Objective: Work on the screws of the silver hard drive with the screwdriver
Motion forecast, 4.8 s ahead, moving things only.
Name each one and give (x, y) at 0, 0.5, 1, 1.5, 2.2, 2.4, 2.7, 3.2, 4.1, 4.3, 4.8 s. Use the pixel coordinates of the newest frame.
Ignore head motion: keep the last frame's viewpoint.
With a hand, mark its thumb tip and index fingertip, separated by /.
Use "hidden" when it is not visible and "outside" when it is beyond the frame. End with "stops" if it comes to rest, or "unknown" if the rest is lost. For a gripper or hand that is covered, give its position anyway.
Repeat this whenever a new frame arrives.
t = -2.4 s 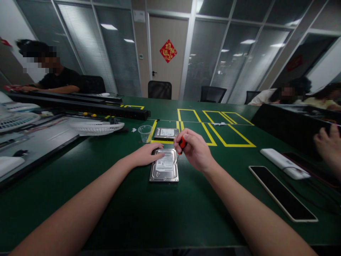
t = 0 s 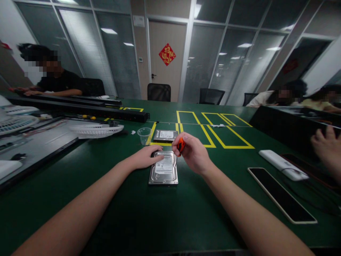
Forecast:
orange and black screwdriver: (180, 148) (177, 150) (178, 148) (178, 148) (178, 150) (178, 150) (178, 150) (176, 150) (175, 153) stops
right hand: (182, 136)/(176, 145) (178, 138)/(173, 147) (180, 137)/(174, 144) (179, 138)/(178, 144) (178, 140)/(178, 144) (177, 140)/(178, 144) (176, 140)/(177, 145) (176, 141)/(175, 145) (174, 143)/(174, 148) stops

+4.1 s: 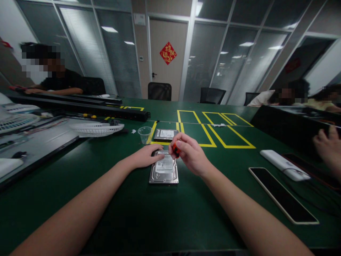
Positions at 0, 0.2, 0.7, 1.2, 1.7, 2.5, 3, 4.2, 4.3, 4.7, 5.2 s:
orange and black screwdriver: (176, 151) (176, 151) (174, 151) (171, 154) (178, 148) (180, 146) (181, 147) (181, 147) (181, 145) (181, 146) (183, 142)
left hand: (165, 156)/(165, 154) (165, 156)/(165, 154) (165, 156)/(164, 155) (164, 156)/(166, 153) (165, 156)/(166, 153) (165, 155)/(165, 152) (164, 156)/(165, 152) (165, 156)/(165, 152) (165, 155)/(165, 152) (150, 139)/(150, 141) (152, 148)/(154, 147)
right hand: (175, 142)/(175, 147) (174, 142)/(174, 147) (173, 144)/(174, 148) (169, 148)/(171, 151) (177, 138)/(168, 142) (181, 134)/(180, 140) (184, 132)/(183, 138) (181, 134)/(183, 137) (183, 132)/(181, 137) (183, 133)/(183, 138) (187, 130)/(178, 135)

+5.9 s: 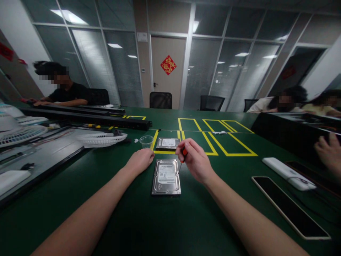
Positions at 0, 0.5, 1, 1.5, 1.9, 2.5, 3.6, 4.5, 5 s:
orange and black screwdriver: (184, 155) (187, 154) (191, 153) (191, 153) (189, 153) (189, 154) (188, 152) (184, 154) (184, 155)
left hand: (153, 156)/(153, 159) (166, 164)/(167, 166) (167, 166)/(169, 168) (166, 165)/(167, 166) (166, 165)/(167, 167) (166, 166)/(167, 167) (168, 168)/(169, 169) stops
right hand: (185, 143)/(181, 147) (188, 140)/(184, 148) (193, 137)/(188, 145) (192, 141)/(191, 149) (190, 143)/(189, 151) (190, 142)/(189, 151) (192, 142)/(186, 148) (185, 142)/(182, 146) (184, 144)/(183, 146)

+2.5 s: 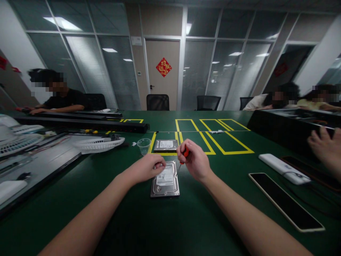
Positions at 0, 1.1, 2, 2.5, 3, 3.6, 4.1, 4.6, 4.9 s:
right hand: (185, 143)/(185, 152) (187, 143)/(182, 149) (181, 144)/(178, 147) (179, 145)/(179, 147) (178, 146)/(180, 147) (186, 140)/(179, 147) stops

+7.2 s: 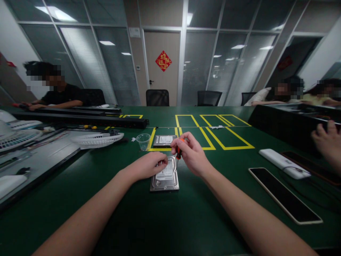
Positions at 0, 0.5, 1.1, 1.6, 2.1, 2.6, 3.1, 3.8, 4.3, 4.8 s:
right hand: (177, 140)/(180, 142) (177, 141)/(181, 142) (179, 139)/(178, 141) (177, 142)/(179, 142) (179, 140)/(181, 141) (179, 140)/(181, 142) (179, 140)/(181, 141) (183, 136)/(176, 141) (181, 138)/(175, 141) (180, 139)/(177, 141)

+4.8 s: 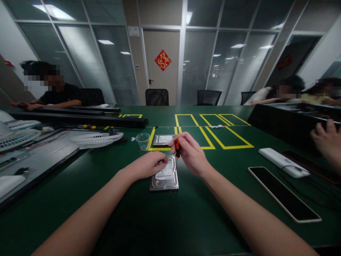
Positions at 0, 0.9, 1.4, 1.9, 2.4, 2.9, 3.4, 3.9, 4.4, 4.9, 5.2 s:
orange and black screwdriver: (177, 149) (178, 149) (178, 150) (177, 150) (177, 150) (177, 150) (178, 150) (185, 145) stops
left hand: (165, 165)/(167, 166) (166, 165)/(167, 166) (166, 165)/(167, 166) (166, 165)/(167, 166) (165, 165)/(167, 166) (165, 165)/(167, 166) (165, 165)/(167, 166) (176, 179)/(177, 182) (179, 187)/(179, 190) stops
right hand: (179, 138)/(177, 141) (180, 137)/(176, 142) (179, 138)/(176, 142) (178, 139)/(177, 141) (178, 140)/(177, 141) (178, 140)/(178, 141) (178, 139)/(179, 141) (187, 132)/(186, 136) stops

